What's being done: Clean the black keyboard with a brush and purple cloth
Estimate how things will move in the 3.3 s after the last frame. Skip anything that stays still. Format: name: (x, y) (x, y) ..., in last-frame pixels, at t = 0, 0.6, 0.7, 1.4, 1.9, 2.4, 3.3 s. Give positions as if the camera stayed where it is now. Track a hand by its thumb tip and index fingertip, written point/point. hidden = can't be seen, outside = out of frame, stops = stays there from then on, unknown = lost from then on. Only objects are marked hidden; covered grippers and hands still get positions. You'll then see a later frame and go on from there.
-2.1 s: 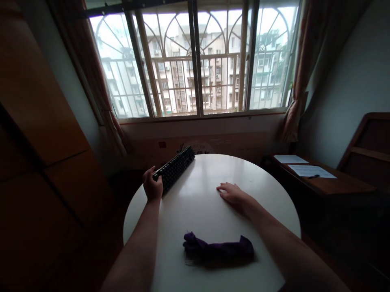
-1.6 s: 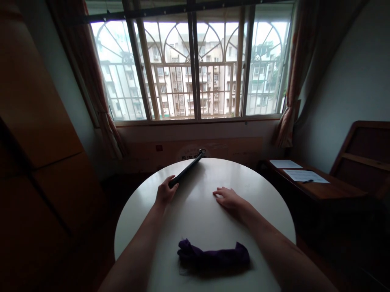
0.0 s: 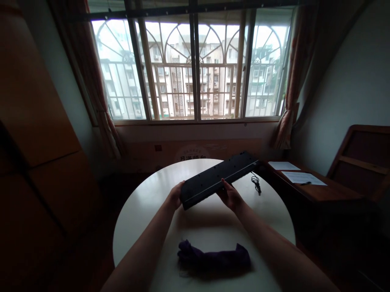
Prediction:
black keyboard: (218, 178) (213, 175) (210, 175) (212, 181) (211, 180) (214, 179) (215, 171)
right hand: (222, 179)/(220, 176) (219, 181)/(214, 186) (215, 183)/(213, 191) (212, 187)/(215, 173) (211, 190)/(216, 173) (220, 188)/(220, 170) (243, 172)/(270, 162)

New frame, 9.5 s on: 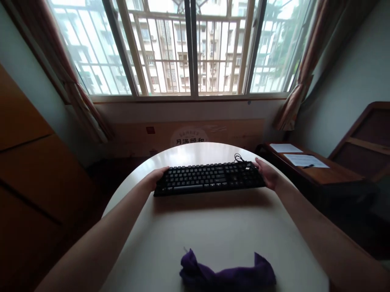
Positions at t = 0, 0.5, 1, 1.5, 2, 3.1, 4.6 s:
black keyboard: (209, 178) (211, 191) (216, 200) (217, 206) (220, 219) (221, 224) (221, 224)
left hand: (171, 168)/(171, 175) (170, 176)/(169, 181) (170, 184)/(164, 189) (170, 186)/(166, 190) (165, 192)/(161, 196) (166, 181)/(166, 192) (170, 181)/(165, 188)
right hand: (254, 159)/(242, 167) (249, 167)/(246, 178) (251, 171)/(253, 182) (252, 187)/(252, 185) (261, 187)/(258, 184) (255, 177)/(252, 177) (218, 214)/(207, 206)

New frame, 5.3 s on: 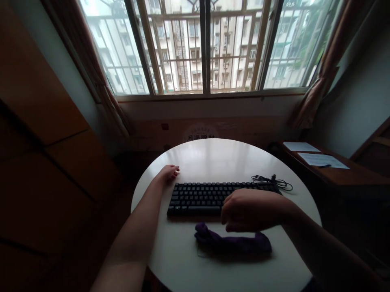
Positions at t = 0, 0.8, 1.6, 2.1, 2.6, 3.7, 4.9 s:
purple cloth: (232, 243) (236, 245) (232, 219) (225, 227) (218, 220) (231, 226) (227, 228)
small toothbrush-style brush: hidden hidden (227, 243) (227, 243) (227, 241) (248, 159) (188, 179)
left hand: (180, 167)/(179, 172) (182, 171)/(180, 175) (189, 171)/(189, 173) (185, 171)/(186, 174) (184, 170)/(185, 173) (234, 220)/(236, 218) (177, 180)/(176, 182)
right hand: (230, 234)/(226, 233) (231, 248)/(230, 243) (230, 217)/(232, 213) (226, 232)/(219, 232) (221, 238)/(223, 239) (248, 158)/(246, 158) (196, 179)/(191, 180)

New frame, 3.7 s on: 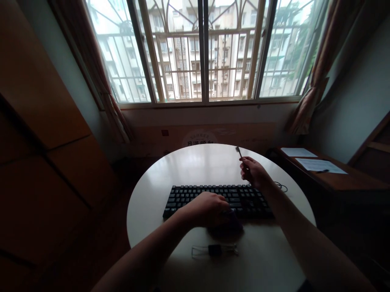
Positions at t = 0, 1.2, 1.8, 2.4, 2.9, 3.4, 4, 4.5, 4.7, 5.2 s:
small toothbrush-style brush: (243, 161) (186, 181) (184, 184) (192, 184) (187, 184) (207, 183) (214, 182) (232, 182) (246, 181) (262, 180)
left hand: (229, 219)/(231, 218) (175, 182)/(174, 185) (174, 192)/(175, 190) (175, 192)/(174, 192) (176, 191)/(174, 191) (176, 191)/(175, 189) (176, 190)/(175, 188) stops
right hand: (242, 159)/(241, 160) (193, 181)/(188, 182) (190, 184)/(184, 184) (199, 182)/(194, 183) (194, 181)/(188, 183) (215, 181)/(208, 182) (220, 181)/(215, 182) (237, 182)/(233, 182) (251, 181)/(246, 181) (267, 179)/(261, 180)

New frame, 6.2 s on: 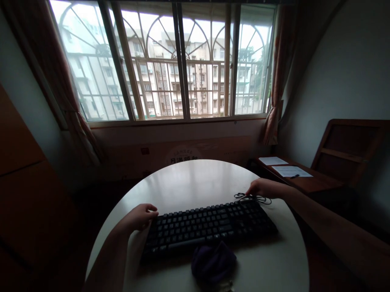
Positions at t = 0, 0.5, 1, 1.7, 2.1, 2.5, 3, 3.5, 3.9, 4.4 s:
small toothbrush-style brush: (247, 195) (270, 196) (275, 211) (269, 211) (260, 209) (255, 210) (257, 209) (258, 206) (270, 208) (275, 208)
left hand: (160, 214)/(158, 213) (160, 215)/(158, 212) (176, 208)/(176, 206) (171, 206)/(170, 211) stops
right hand: (252, 195)/(246, 197) (276, 194)/(271, 195) (279, 215)/(270, 207) (273, 211)/(265, 203) (266, 214)/(255, 205) (264, 218)/(254, 207) (265, 215)/(255, 207) (265, 213)/(255, 201) (276, 211)/(267, 204) (279, 211)/(271, 206)

